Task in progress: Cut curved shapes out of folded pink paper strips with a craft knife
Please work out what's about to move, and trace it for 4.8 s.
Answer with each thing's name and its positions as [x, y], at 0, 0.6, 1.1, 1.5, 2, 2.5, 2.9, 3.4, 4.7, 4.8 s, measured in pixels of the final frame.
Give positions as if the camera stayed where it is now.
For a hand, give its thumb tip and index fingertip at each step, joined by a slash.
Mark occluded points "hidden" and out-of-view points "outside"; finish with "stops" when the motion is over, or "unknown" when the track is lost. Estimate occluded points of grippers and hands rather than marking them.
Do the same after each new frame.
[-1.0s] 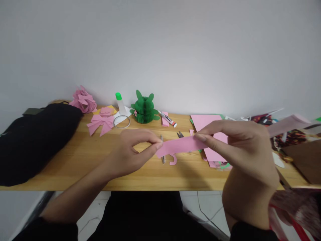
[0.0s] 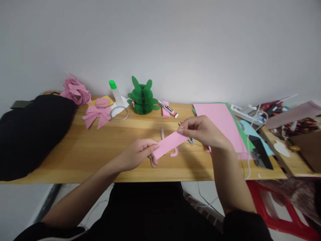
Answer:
folded pink paper strip: [170, 143] [160, 150] [162, 147] [166, 148] [167, 148] [159, 162] [155, 150] [155, 148] [149, 145] [150, 145]
curved pink paper cutout template: [175, 153] [175, 153] [175, 153] [175, 153] [175, 153] [175, 153] [173, 146] [173, 146] [178, 168] [177, 167]
left hand: [159, 146]/[158, 157] [162, 143]/[164, 149] [160, 144]/[161, 151] [161, 144]/[164, 150] [142, 149]/[144, 156] [159, 156]/[159, 161] [153, 154]/[151, 150] [151, 153]/[153, 141] [146, 154]/[147, 142] [147, 152]/[148, 142]
right hand: [177, 131]/[181, 136] [165, 142]/[165, 145] [177, 139]/[176, 142] [168, 144]/[168, 149] [179, 141]/[182, 147] [171, 148]/[168, 148] [174, 148]/[171, 142] [176, 150]/[176, 147] [182, 180]/[176, 172] [183, 180]/[176, 172]

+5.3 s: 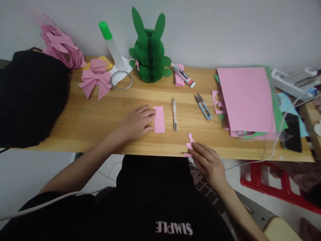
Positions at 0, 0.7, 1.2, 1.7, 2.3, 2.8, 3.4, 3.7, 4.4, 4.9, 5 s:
curved pink paper cutout template: [190, 145] [190, 145] [190, 144] [164, 116] [162, 119] stops
left hand: [154, 127]/[157, 116] [154, 128]/[156, 117] [156, 132]/[156, 117] [157, 132]/[158, 120] [160, 129]/[158, 114] [160, 130]/[158, 115] [156, 124]/[159, 114] [157, 123]/[159, 113] [155, 120]/[159, 113] stops
right hand: [194, 156]/[187, 149] [194, 155]/[188, 148] [194, 155]/[188, 148] [170, 127]/[165, 120] [167, 125]/[162, 121] stops

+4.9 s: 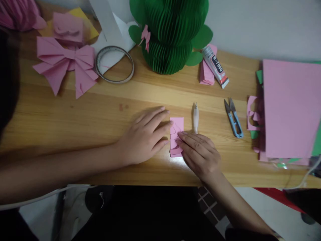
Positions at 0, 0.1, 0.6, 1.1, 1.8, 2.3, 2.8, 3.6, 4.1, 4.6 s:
white translucent pen: [196, 119] [196, 119] [196, 119] [196, 119] [196, 119] [196, 119] [196, 119] [196, 119] [196, 119] [225, 131]
left hand: [167, 138]/[172, 125] [167, 138]/[172, 125] [167, 138]/[172, 125] [167, 137]/[171, 124] [167, 138]/[171, 124] [166, 137]/[171, 125] [167, 138]/[173, 124] [175, 148]/[174, 124] stops
right hand: [183, 147]/[176, 142] [183, 147]/[176, 142] [183, 147]/[177, 142] [182, 147]/[177, 142] [181, 147]/[175, 138] [180, 146]/[171, 138] [180, 145]/[172, 138] [178, 149]/[171, 138] [183, 146]/[177, 136] [210, 115]/[200, 106]

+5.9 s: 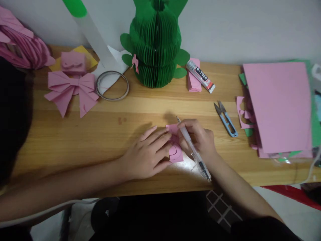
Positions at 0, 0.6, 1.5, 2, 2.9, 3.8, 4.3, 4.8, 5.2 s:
white translucent pen: [194, 150] [194, 144] [199, 125] [197, 126] [200, 127] [204, 130] [205, 130] [207, 128] [206, 126]
left hand: [172, 160]/[172, 145] [172, 153]/[171, 146] [172, 153]/[172, 145] [173, 153]/[172, 144] [171, 154]/[171, 144] [172, 154]/[171, 144] [172, 153]/[171, 143] [172, 153]/[171, 146] [171, 153]/[175, 138]
right hand: [180, 137]/[178, 129] [180, 135]/[178, 126] [176, 126]/[176, 125] [174, 127]/[174, 126] [175, 129]/[176, 128] [178, 131]/[180, 130] [179, 131]/[182, 132] [182, 132]/[183, 134] [182, 131]/[183, 132]

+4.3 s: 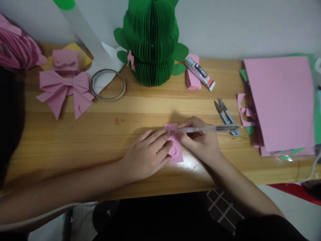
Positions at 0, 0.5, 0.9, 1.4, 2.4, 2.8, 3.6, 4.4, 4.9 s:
white translucent pen: [206, 129] [208, 128] [207, 125] [210, 135] [214, 142] stops
left hand: [172, 154]/[171, 144] [172, 154]/[171, 146] [171, 153]/[175, 138] stops
right hand: [179, 131]/[181, 132] [182, 132]/[183, 134] [182, 131]/[183, 132] [183, 135]/[183, 134] [184, 139]/[184, 139] [185, 139]/[185, 140] [184, 138]/[185, 139] [184, 141]/[184, 142] [184, 141]/[185, 142]

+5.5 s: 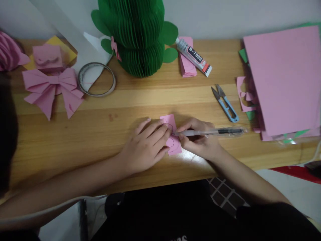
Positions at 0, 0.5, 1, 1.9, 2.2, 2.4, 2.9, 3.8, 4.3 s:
white translucent pen: [210, 132] [212, 131] [210, 129] [185, 162] [184, 161] [185, 162] [183, 164] [202, 136] [197, 136]
left hand: [169, 145]/[170, 132] [170, 145]/[170, 131] [170, 145]/[170, 131] [167, 142]/[171, 129] [159, 142]/[167, 138] [157, 143]/[164, 138] [159, 153]/[162, 137] stops
right hand: [180, 135]/[179, 136] [181, 134]/[181, 135] [181, 133]/[181, 134] [179, 157]/[177, 153] [180, 157]/[177, 155] [180, 158]/[177, 154] [176, 154]/[173, 149] [176, 127]/[170, 129] [171, 128]/[166, 127]

